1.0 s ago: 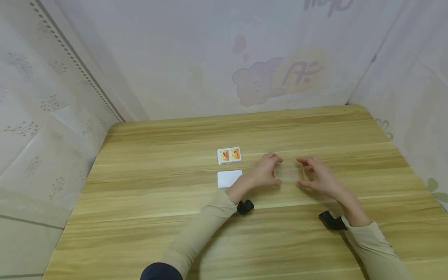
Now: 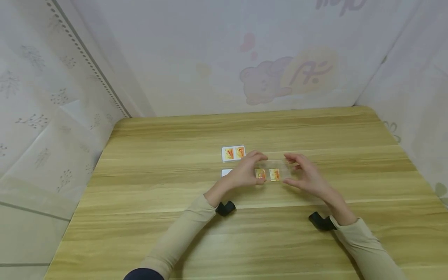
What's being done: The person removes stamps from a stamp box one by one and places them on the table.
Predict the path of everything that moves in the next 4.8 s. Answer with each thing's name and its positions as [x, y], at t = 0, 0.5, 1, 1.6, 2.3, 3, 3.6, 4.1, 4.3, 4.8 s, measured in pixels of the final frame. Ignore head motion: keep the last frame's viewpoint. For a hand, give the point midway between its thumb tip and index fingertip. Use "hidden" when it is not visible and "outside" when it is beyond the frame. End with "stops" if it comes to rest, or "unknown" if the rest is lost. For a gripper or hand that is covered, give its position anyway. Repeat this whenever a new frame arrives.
clear plastic box lid: [273, 171] [264, 171] [254, 172] [242, 173] [237, 174] [234, 176] stops
left hand: [262, 170] [252, 171] [240, 173] [229, 175] [224, 177] stops
right hand: [281, 170] [270, 169] [258, 170] [247, 172] [239, 174] [236, 176] stops

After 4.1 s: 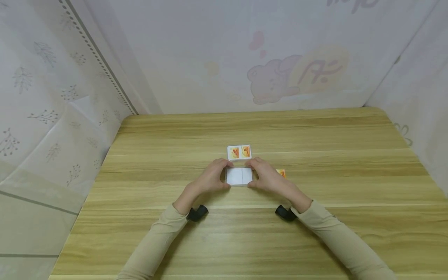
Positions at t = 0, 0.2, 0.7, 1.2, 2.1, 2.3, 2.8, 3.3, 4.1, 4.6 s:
left hand: [226, 178] [226, 178] [226, 177] [226, 178] [224, 165] [224, 158] [225, 152] stops
right hand: [241, 177] [241, 177] [241, 177] [241, 176] [244, 168] [244, 164] [244, 154] [241, 150] [238, 151] [236, 152]

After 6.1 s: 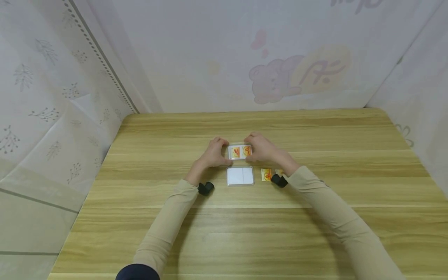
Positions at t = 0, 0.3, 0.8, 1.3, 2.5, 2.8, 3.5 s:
clear plastic box lid: [239, 151] [240, 150] [246, 149] [254, 150] [278, 149] [284, 149] [296, 151]
right hand: [240, 150] [243, 150] [251, 148] [259, 149] [280, 148] [285, 149] [296, 150]

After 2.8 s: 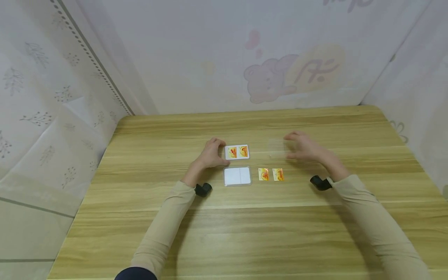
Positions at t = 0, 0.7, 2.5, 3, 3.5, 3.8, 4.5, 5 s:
clear plastic box lid: [280, 148] [292, 149] [301, 151] stops
right hand: [281, 148] [292, 149] [300, 151] [300, 151] [296, 148] [289, 145] [277, 144] [268, 144]

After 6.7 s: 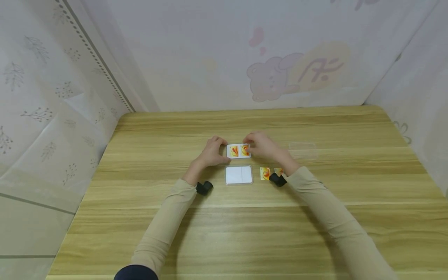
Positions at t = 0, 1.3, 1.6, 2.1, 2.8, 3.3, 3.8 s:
yellow and red stamp: [246, 151] [245, 150] [244, 149] [245, 149] [246, 150] [252, 150] [260, 149]
right hand: [239, 147] [239, 148] [238, 147] [239, 146] [241, 145] [247, 144] [256, 144]

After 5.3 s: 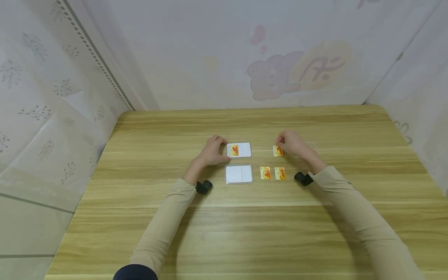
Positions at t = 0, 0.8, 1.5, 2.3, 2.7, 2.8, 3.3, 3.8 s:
right hand: [274, 145] [273, 144] [256, 144] [239, 143] [235, 144] [234, 144] [230, 146] [230, 148]

